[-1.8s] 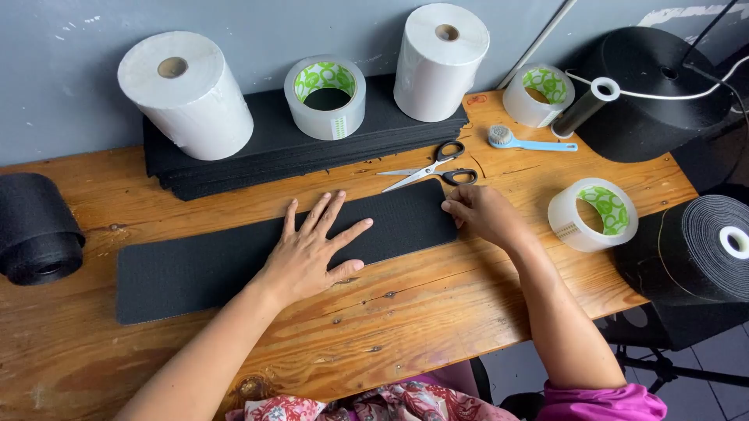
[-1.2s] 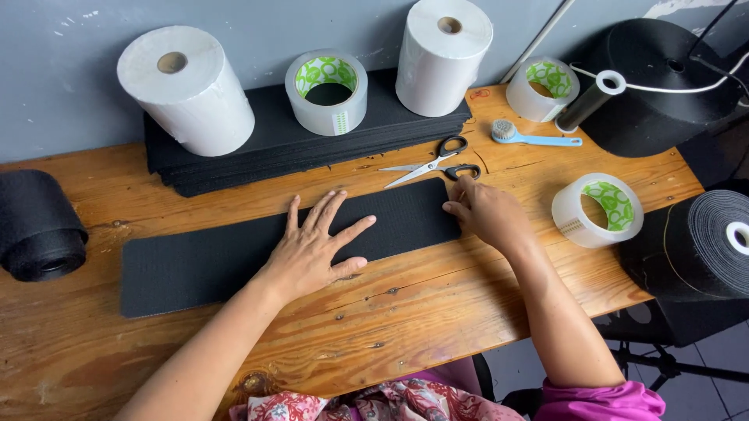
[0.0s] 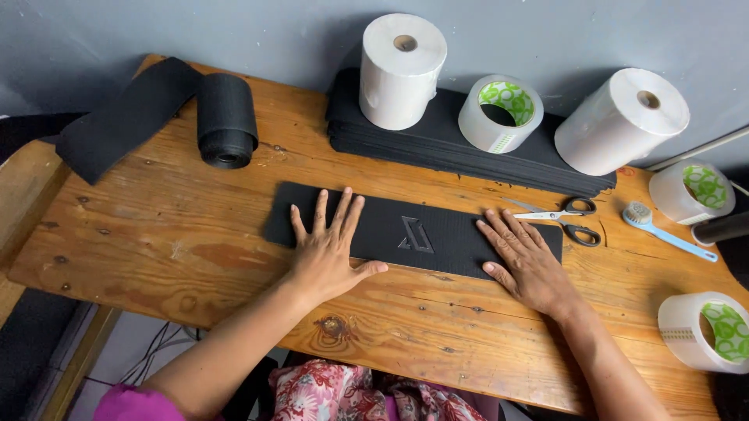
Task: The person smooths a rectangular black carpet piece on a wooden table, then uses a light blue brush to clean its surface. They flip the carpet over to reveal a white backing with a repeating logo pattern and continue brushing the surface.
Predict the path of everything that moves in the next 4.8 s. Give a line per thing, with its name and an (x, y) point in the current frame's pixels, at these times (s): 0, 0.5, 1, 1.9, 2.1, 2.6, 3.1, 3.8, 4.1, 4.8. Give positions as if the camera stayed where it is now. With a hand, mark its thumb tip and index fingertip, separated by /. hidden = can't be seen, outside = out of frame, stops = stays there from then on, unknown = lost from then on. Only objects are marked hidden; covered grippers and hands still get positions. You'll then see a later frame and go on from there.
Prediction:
black carpet piece with logo cutout and white backing: (413, 235) (415, 236) (415, 236) (463, 258) (486, 266) (494, 269) stops
black-handled scissors: (555, 215) (555, 215) (555, 215) (585, 221) (596, 218) stops
left hand: (387, 265)/(362, 201) (375, 263)/(345, 199) (307, 240)/(324, 208) (336, 252)/(332, 223) (376, 293)/(354, 252) (398, 333)/(364, 261) (401, 310)/(371, 259) (342, 242)/(367, 236) (356, 245)/(366, 235) (354, 251)/(369, 238)
right hand: (482, 267)/(476, 223) (483, 267)/(478, 224) (483, 266)/(477, 223) (536, 293)/(529, 250) (561, 298)/(551, 257) (576, 297)/(564, 262) stops

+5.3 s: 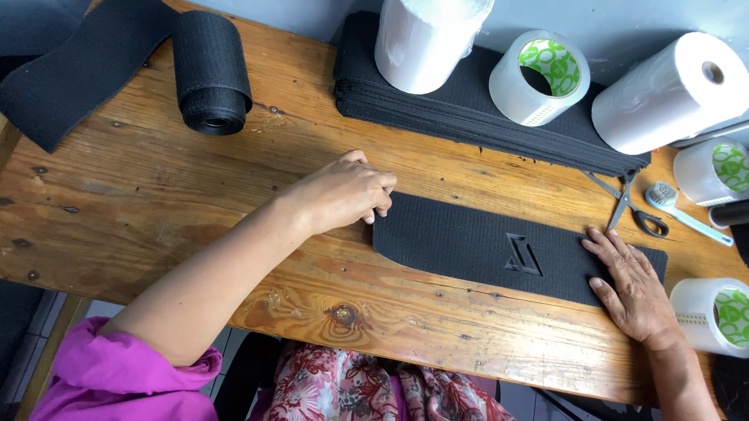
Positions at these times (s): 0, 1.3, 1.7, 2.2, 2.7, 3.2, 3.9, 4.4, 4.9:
black carpet piece with logo cutout and white backing: (521, 253) (521, 253) (521, 253) (520, 252) (520, 253) (520, 252) (519, 253) (519, 260) (528, 279)
left hand: (370, 224)/(377, 219) (365, 221)/(382, 216) (371, 212)/(383, 209) (372, 215)/(383, 213) (373, 219)/(381, 212) (371, 198)/(387, 206) (375, 203)/(374, 200) (381, 227)/(383, 210) (391, 225)/(401, 196)
right hand: (593, 280)/(586, 243) (593, 279)/(586, 243) (593, 279)/(586, 242) (594, 280)/(587, 243) (594, 280)/(587, 243) (593, 280)/(586, 243) (592, 284)/(584, 242) (533, 247)/(532, 208) (415, 227)/(416, 226)

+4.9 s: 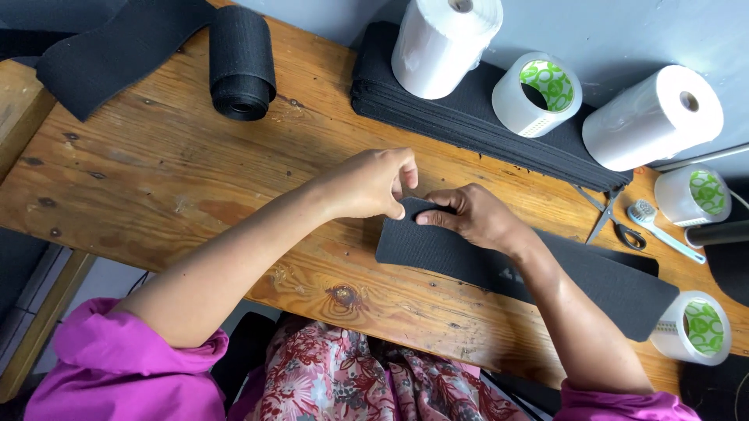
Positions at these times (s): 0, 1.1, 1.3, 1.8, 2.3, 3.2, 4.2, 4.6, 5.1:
black carpet piece with logo cutout and white backing: (517, 271) (540, 270) (550, 277) (544, 274) (548, 259) (436, 188) (372, 204) (377, 214) (360, 215)
left hand: (397, 213)/(408, 189) (431, 181)/(434, 179) (447, 184)/(444, 186) (476, 160)/(469, 171) (536, 90)/(521, 108) (630, 141)/(620, 131) (548, 247)/(538, 238) (528, 266)/(520, 258) (516, 276)/(502, 262)
right hand: (418, 219)/(418, 219) (477, 176)/(478, 188) (497, 176)/(498, 179) (503, 164)/(501, 161) (524, 170)/(534, 155) (381, 177)/(383, 173) (360, 263)/(344, 250) (536, 285)/(522, 281) (501, 280)/(495, 299)

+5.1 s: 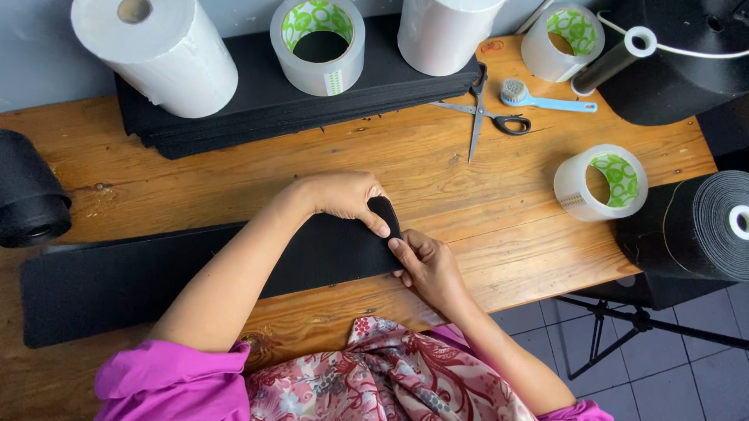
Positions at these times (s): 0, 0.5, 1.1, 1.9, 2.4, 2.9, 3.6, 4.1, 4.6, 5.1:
black carpet piece with logo cutout and white backing: (205, 271) (206, 270) (219, 268) (221, 266) (226, 262) (229, 259) (222, 258) stops
left hand: (392, 239)/(379, 228) (387, 198)/(394, 203) (386, 204)/(392, 198) (393, 210)/(393, 202) (391, 209)/(389, 205) (395, 210)/(394, 200) (392, 211)/(393, 201) stops
right hand: (392, 242)/(396, 262) (393, 242)/(394, 262) (396, 241)/(396, 262) (394, 242)/(396, 262) (393, 255)/(400, 285) (393, 258)/(400, 283) (395, 226)/(390, 259) (395, 244)/(398, 264) stops

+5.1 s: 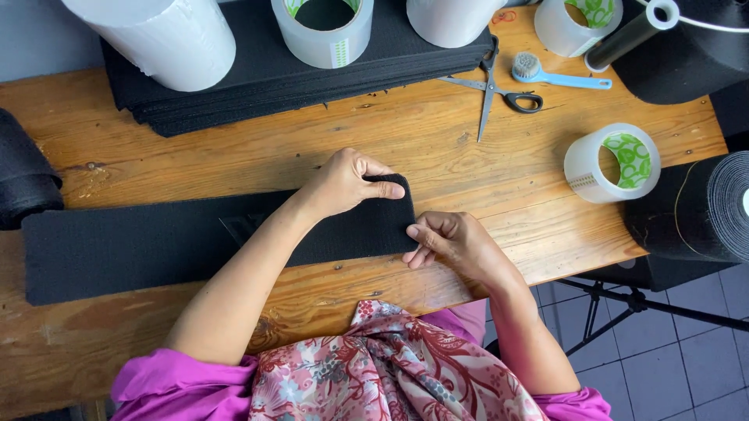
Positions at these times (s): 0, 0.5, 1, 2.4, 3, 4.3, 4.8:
black carpet piece with logo cutout and white backing: (226, 236) (228, 235) (230, 235) (412, 191) (382, 211) (386, 211) (389, 208)
left hand: (398, 194)/(398, 182) (401, 197)/(401, 186) (410, 197)/(409, 188) (175, 237)/(184, 225) (217, 231)/(190, 243) (212, 232)/(208, 225) (207, 224)/(199, 225)
right hand: (404, 231)/(411, 250) (406, 235)/(408, 256) (453, 216)/(428, 225) (552, 176)/(558, 194) (545, 184)/(547, 199) (543, 182)/(542, 194) (543, 181)/(541, 191)

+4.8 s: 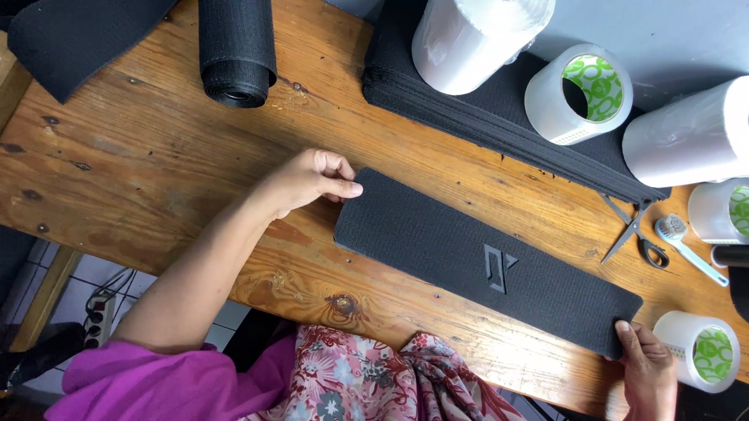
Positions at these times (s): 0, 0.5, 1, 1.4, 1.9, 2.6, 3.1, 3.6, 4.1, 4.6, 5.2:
black carpet piece with logo cutout and white backing: (496, 269) (451, 235) (459, 196) (458, 192) (461, 205) (467, 201) (464, 196) (486, 195) (492, 220) (428, 201) (445, 202)
plain black fabric strip: hidden hidden hidden hidden hidden (508, 235) (469, 220) (459, 218) (499, 264) (594, 303) (613, 330)
left hand: (359, 192)/(353, 189) (309, 159)/(301, 145) (457, 242)/(497, 181) (478, 246)/(506, 202) (485, 253)/(518, 203) (494, 232)/(517, 204) (482, 209)/(507, 216) (470, 183)/(529, 182) (495, 206)/(504, 199) (464, 184)/(462, 172) (513, 221)/(536, 202)
right hand: (623, 324)/(614, 330) (600, 301)/(590, 313) (594, 246)/(601, 276) (585, 228)/(576, 237) (601, 228)/(581, 233) (629, 228)/(614, 201) (590, 239)/(577, 232) (607, 243)/(593, 240) (666, 274)/(645, 282) (742, 313)/(715, 316) outside

